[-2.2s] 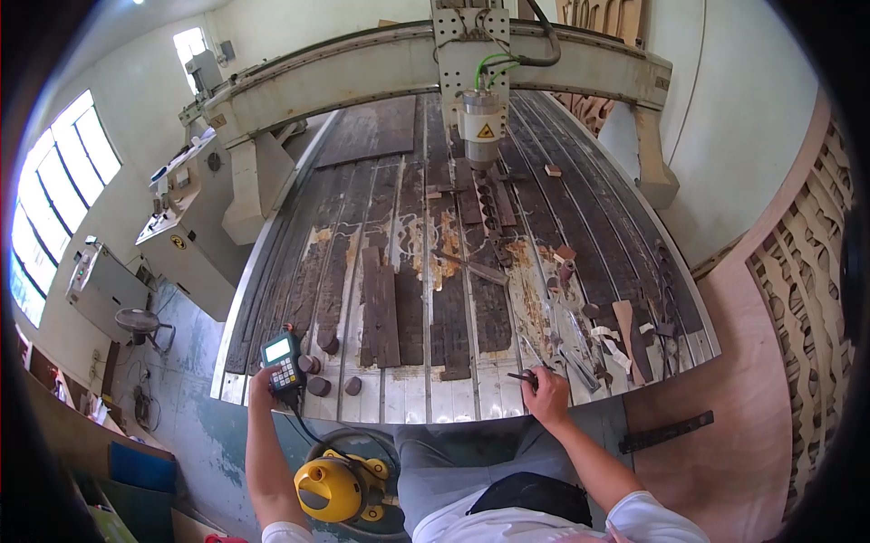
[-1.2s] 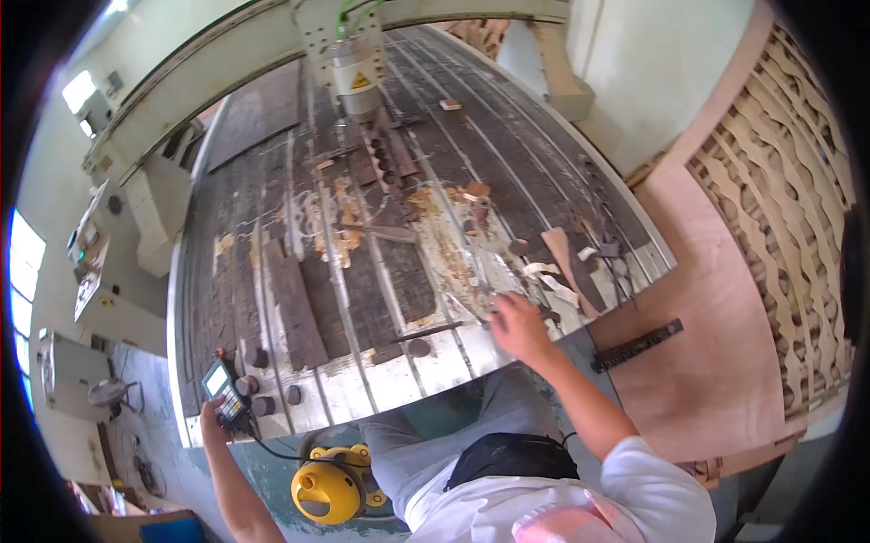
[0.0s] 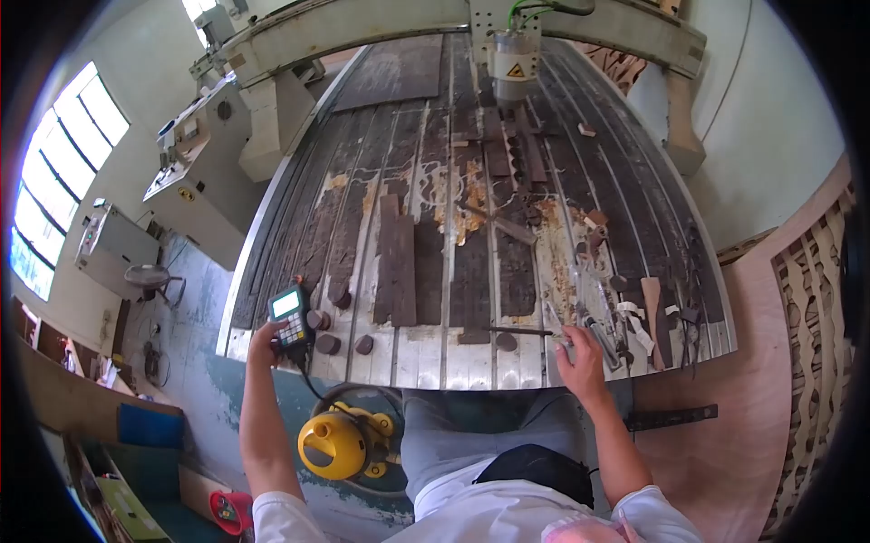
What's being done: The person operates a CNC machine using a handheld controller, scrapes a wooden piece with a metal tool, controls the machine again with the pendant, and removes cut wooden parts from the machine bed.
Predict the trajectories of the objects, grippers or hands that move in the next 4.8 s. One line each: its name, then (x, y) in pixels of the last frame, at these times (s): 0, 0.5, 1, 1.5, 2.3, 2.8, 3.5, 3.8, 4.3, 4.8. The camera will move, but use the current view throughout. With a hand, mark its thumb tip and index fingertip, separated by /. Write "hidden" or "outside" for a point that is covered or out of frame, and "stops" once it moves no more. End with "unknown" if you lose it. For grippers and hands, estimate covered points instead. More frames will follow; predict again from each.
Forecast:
handheld CNC controller pendant: (290, 319) (289, 317) (289, 317) (289, 317) (289, 317) (289, 317) (289, 317) (289, 311) (286, 324) (381, 314)
flat metal scraper blade: (503, 225) (503, 225) (488, 217) (542, 153) (526, 152) (525, 150) (546, 263) (540, 270) (556, 282) (556, 282)
left hand: (285, 320)/(285, 329) (328, 325)/(319, 319) (487, 278)/(480, 260) (485, 275)/(472, 255) (486, 274)/(471, 254) (486, 274)/(471, 253) (333, 301)/(329, 305) (303, 315)/(275, 323) (299, 335)/(268, 327) (401, 350)/(356, 317)
right hand: (562, 347)/(566, 331) (552, 345)/(557, 327) (507, 235)/(511, 221) (543, 156)/(547, 155) (524, 156)/(527, 160) (524, 148)/(528, 157) (543, 270)/(546, 260) (541, 286)/(543, 265) (535, 342)/(543, 317) (457, 379)/(456, 354)

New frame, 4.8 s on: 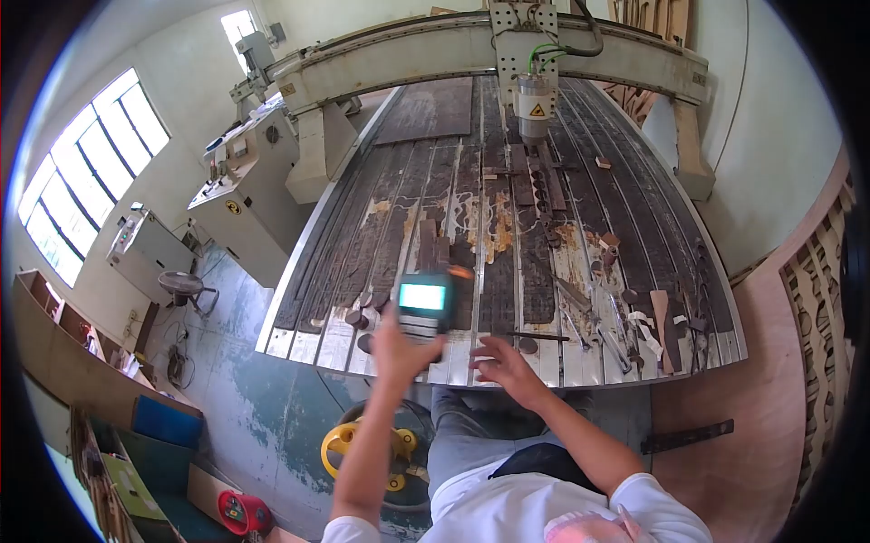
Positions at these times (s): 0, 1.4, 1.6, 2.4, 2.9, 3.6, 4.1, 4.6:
handheld CNC controller pendant: (423, 307) (502, 332) stops
left hand: (438, 336)/(402, 307) (491, 348)/(480, 332) stops
right hand: (484, 365)/(484, 346) (504, 362)/(504, 342) stops

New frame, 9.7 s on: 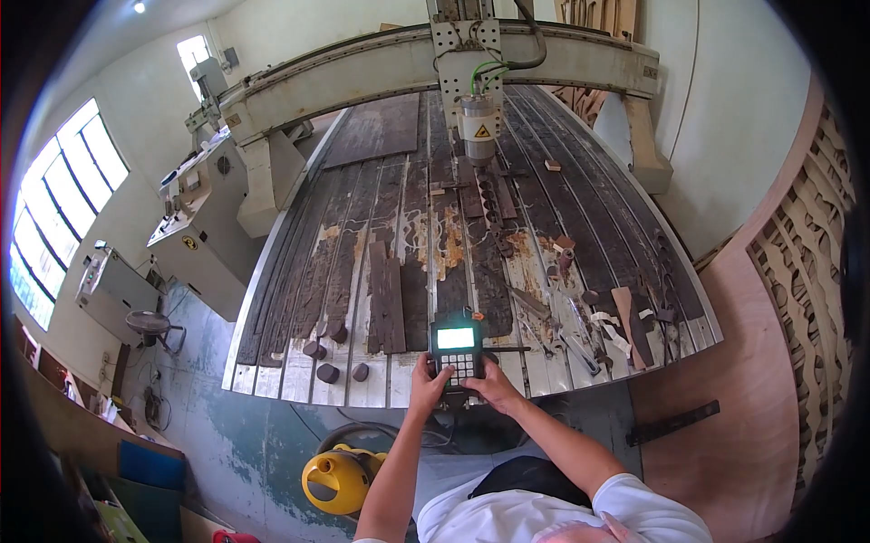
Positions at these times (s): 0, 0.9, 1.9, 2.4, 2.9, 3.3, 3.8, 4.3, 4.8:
right hand: (463, 382)/(460, 360) (463, 382)/(461, 361) (463, 382)/(461, 361) (464, 381)/(462, 360) (463, 380)/(463, 359) (463, 365)/(462, 361) stops

